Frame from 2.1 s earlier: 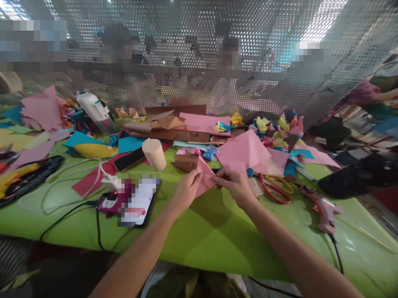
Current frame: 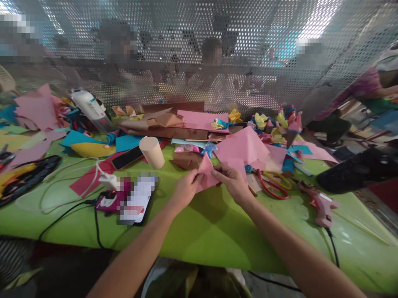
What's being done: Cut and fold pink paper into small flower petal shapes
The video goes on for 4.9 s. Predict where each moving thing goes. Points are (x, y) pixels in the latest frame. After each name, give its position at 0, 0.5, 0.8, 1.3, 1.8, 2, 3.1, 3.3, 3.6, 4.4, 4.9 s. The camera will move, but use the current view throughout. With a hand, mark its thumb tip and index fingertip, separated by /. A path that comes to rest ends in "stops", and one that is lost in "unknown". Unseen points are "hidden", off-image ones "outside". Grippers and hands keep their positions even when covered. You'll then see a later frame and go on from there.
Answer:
small folded pink paper: (206, 174) (211, 164) (213, 164) (205, 170) (212, 178) (212, 180) (202, 175) (203, 178) (204, 178) (202, 178) (202, 172)
left hand: (203, 174)/(202, 182) (207, 176)/(205, 183) (207, 176)/(204, 184) (192, 163)/(195, 177) (202, 172)/(204, 171) (201, 171)/(202, 173) (205, 174)/(203, 172) (204, 174)/(203, 172) (203, 175)/(203, 171) (209, 177)/(209, 174) (208, 175)/(205, 173)
right hand: (210, 173)/(212, 177) (215, 169)/(218, 172) (216, 169)/(218, 167) (215, 170)/(214, 170) (216, 170)/(217, 173) (215, 171)/(217, 173) (212, 174)/(212, 170) (212, 174)/(213, 172) (214, 174)/(213, 170) (216, 174)/(211, 173) (212, 171)/(213, 174)

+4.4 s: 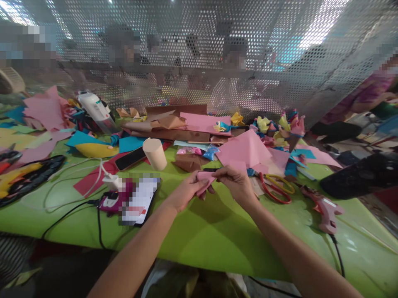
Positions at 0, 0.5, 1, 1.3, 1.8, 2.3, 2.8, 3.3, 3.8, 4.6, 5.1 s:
small folded pink paper: (205, 180) (204, 175) (203, 172) (200, 173) (217, 178) (223, 197) (207, 170) (216, 179) (211, 179) (213, 184) (213, 188)
left hand: (212, 179)/(212, 177) (210, 178)/(207, 175) (206, 174)/(203, 170) (191, 163)/(206, 175) (209, 181)/(213, 175) (219, 191)/(217, 177) (203, 174)/(196, 175) (208, 177)/(208, 181) (202, 179)/(206, 179) (207, 180)/(207, 183) (209, 178)/(212, 179)
right hand: (218, 177)/(213, 175) (215, 173)/(215, 176) (212, 177)/(211, 174) (215, 174)/(212, 172) (219, 175)/(219, 174) (214, 183)/(215, 185) (212, 177)/(212, 177) (214, 175)/(213, 173) (221, 170)/(224, 163) (219, 170)/(221, 171) (218, 171)/(223, 167)

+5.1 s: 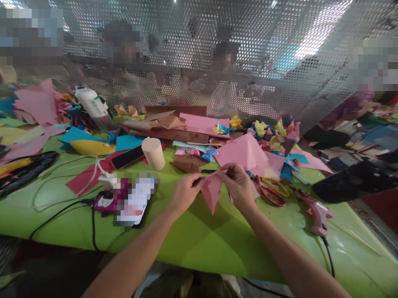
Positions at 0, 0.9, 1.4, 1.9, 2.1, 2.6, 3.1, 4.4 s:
small folded pink paper: (211, 190) (212, 181) (213, 182) (216, 181) (216, 181) (214, 184) (204, 171) (212, 169)
left hand: (208, 179)/(210, 181) (205, 178)/(203, 185) (205, 179)/(199, 188) (205, 177)/(204, 185) (205, 177)/(203, 185) (208, 179)/(204, 188) (202, 174)/(197, 183) (208, 176)/(208, 187)
right hand: (218, 173)/(222, 169) (210, 179)/(212, 180) (211, 179)/(210, 176) (215, 176)/(215, 173) (214, 176)/(215, 174) (211, 177)/(212, 180) (208, 181)/(212, 184) (213, 176)/(215, 178)

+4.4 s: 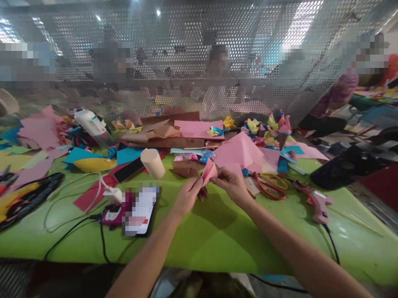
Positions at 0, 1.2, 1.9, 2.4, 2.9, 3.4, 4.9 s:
small folded pink paper: (209, 172) (211, 181) (203, 176) (202, 183) (205, 179) (209, 180) (196, 180)
left hand: (206, 179)/(207, 190) (207, 184)/(208, 189) (201, 176)/(198, 178) (200, 176)/(208, 187) (205, 179)/(203, 182) (205, 180)/(208, 174) (190, 172)/(188, 183)
right hand: (210, 178)/(213, 180) (211, 178)/(211, 179) (217, 175)/(210, 172) (212, 179)/(214, 181) (212, 177)/(209, 177) (210, 177)/(208, 178) (207, 188)/(209, 190)

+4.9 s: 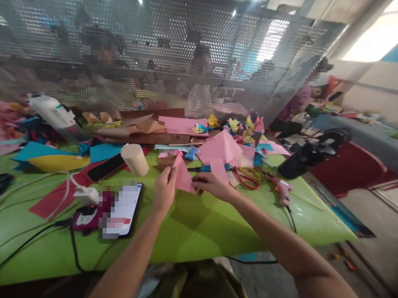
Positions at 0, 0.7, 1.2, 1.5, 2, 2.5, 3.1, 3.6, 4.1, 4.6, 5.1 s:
small folded pink paper: (182, 175) (187, 180) (188, 179) (187, 178) (188, 179) stops
scissors with red and yellow handles: (244, 175) (248, 171) (233, 191) (209, 200) (204, 202) (205, 202) (205, 202) (207, 201) (208, 200) (206, 200) (205, 198)
left hand: (176, 168)/(174, 179) (179, 170)/(177, 181) (179, 170)/(179, 181) (179, 170)/(180, 179) (179, 172)/(178, 183) (180, 172)/(179, 182) (180, 172)/(180, 180) (185, 173)/(184, 183) stops
right hand: (193, 183)/(195, 185) (249, 175)/(247, 163) (232, 198)/(222, 183) (212, 207)/(203, 195) (206, 209)/(199, 206) (204, 210)/(201, 202) (202, 207)/(200, 202) (203, 206)/(199, 197) (203, 206)/(201, 195) (198, 203)/(198, 196) (197, 204)/(197, 194)

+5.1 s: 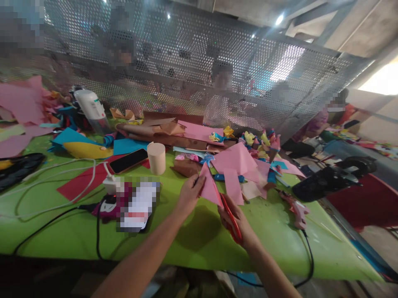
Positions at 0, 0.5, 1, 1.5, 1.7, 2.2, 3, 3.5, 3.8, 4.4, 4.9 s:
small folded pink paper: (210, 185) (210, 186) (214, 191) (212, 189) (212, 189) (214, 193) (213, 190) (212, 180) (203, 170) stops
scissors with red and yellow handles: (225, 204) (225, 205) (227, 204) (226, 204) (227, 204) (229, 203) (232, 196) (234, 190) (236, 198) (231, 207) (229, 207)
left hand: (208, 176)/(202, 187) (207, 176)/(202, 187) (211, 180)/(206, 190) (211, 178)/(207, 188) (209, 178)/(207, 187) (213, 182)/(211, 190) (206, 181)/(205, 189) (217, 185)/(210, 189) (204, 174)/(200, 179) (202, 173)/(199, 177) (201, 171)/(199, 175)
right hand: (215, 209)/(213, 199) (217, 208)/(214, 197) (218, 206)/(214, 196) (219, 208)/(215, 198) (222, 208)/(215, 199) (222, 201)/(214, 196) (221, 201)/(222, 190) (219, 195)/(224, 182) (231, 203)/(223, 192) (227, 214)/(217, 206) (224, 214)/(215, 207)

